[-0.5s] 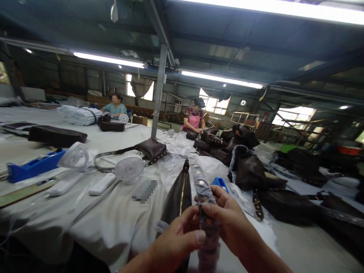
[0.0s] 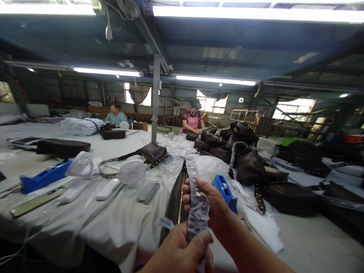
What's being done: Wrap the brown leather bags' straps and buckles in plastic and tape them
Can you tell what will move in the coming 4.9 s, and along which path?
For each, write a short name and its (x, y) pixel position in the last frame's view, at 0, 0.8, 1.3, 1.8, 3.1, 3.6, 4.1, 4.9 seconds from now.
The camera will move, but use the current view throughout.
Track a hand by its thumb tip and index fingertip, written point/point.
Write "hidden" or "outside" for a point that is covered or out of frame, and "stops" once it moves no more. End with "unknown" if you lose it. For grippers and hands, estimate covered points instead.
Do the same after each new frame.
brown leather bag with gold zipper and studded strap: (177, 211) (177, 236) (178, 211) (177, 208) (178, 222) (173, 199) (177, 189) (178, 201)
clear plastic strap sleeve: (197, 201) (190, 191) (195, 189) (192, 189) (165, 205) (172, 192) (170, 182) hidden
left hand: (211, 234)/(210, 244) (194, 199)/(194, 202) (194, 223)/(194, 234) (177, 204)/(190, 227) unknown

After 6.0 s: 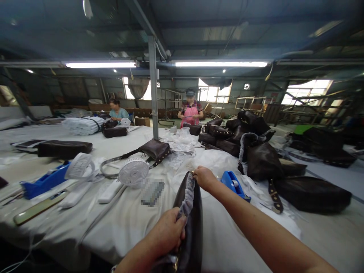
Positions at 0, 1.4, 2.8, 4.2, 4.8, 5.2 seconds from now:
brown leather bag with gold zipper and studded strap: (189, 227) (182, 227) (186, 232) (186, 233) (186, 235) (187, 232)
clear plastic strap sleeve: (187, 200) (185, 177) hidden (185, 184) stops
left hand: (187, 217)/(185, 226) (188, 184)/(185, 178) (188, 186)/(186, 184) (187, 186)/(184, 187) (188, 186)/(185, 189) (187, 186)/(184, 184)
right hand: (194, 176)/(194, 179) (190, 178)/(183, 175) (192, 183)/(188, 186) (192, 179)/(185, 178) (190, 181)/(185, 180) (192, 184)/(184, 178)

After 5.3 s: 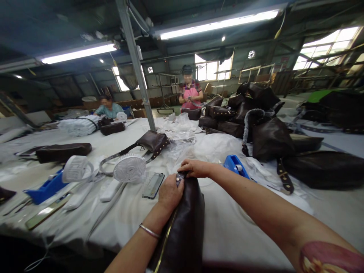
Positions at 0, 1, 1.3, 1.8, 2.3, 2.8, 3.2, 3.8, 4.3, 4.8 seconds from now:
brown leather bag with gold zipper and studded strap: (184, 229) (180, 224) (180, 222) (177, 224) (178, 223) (178, 224) stops
clear plastic strap sleeve: (179, 178) (177, 176) (177, 175) hidden hidden hidden (150, 240) (153, 227) (156, 217) (155, 219)
left hand: (181, 180)/(178, 178) (179, 179)/(177, 177) (177, 180)/(176, 173) (176, 175)/(177, 177) (176, 177)/(177, 178) (178, 177)/(179, 180) (176, 180)/(177, 184) (179, 174)/(181, 177) (177, 178)/(180, 179) (177, 179)/(179, 181)

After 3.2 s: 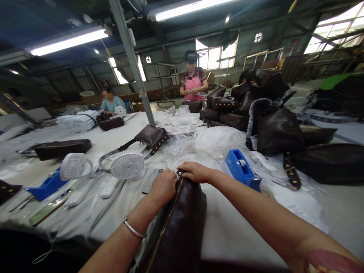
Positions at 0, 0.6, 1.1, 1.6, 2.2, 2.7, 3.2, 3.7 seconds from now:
clear plastic strap sleeve: (146, 244) (150, 230) (153, 219) (152, 220) (151, 222) (150, 224) (150, 231) (151, 229)
left hand: (175, 179)/(175, 183) (178, 172)/(180, 175) (175, 177)/(179, 178) (175, 178)/(178, 180) (176, 175)/(177, 177) (175, 179)/(174, 178) (178, 175)/(179, 176) (178, 178)/(179, 174)

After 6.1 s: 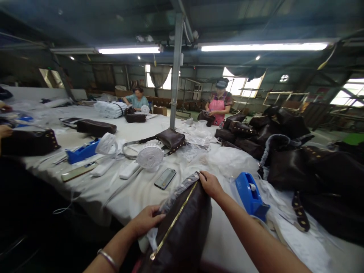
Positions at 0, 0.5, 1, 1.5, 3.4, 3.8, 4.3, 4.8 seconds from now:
brown leather bag with gold zipper and studded strap: (181, 226) (168, 234) (165, 244) (181, 247) (203, 235) (205, 228) (206, 224) (208, 219)
clear plastic strap sleeve: (173, 197) (173, 186) (186, 157) (214, 169) (229, 202) (230, 197) (231, 193) (232, 188)
left hand: (169, 214)/(169, 218) (167, 196)/(173, 198) (180, 175)/(178, 182) (194, 196)/(191, 204) unknown
right hand: (201, 175)/(198, 171) (193, 172)/(184, 161) (189, 185)/(191, 172) (212, 172)/(214, 180) outside/(196, 245) (195, 249)/(190, 239) unknown

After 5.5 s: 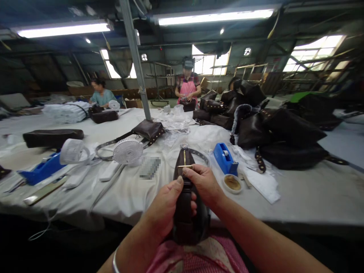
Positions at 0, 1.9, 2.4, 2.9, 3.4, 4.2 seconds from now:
brown leather bag with gold zipper and studded strap: (189, 193) hidden hidden (196, 169) (184, 189) (174, 202)
clear plastic strap sleeve: (202, 158) hidden hidden (211, 148) (200, 155) (180, 156)
small translucent white wrapping sheet: hidden hidden (237, 142) (212, 144) (195, 194) (191, 164)
right hand: (182, 169)/(183, 178) (229, 147)/(230, 147) (230, 144)/(231, 144) (217, 146)/(214, 151) (197, 195)/(195, 204) (186, 167)/(187, 174)

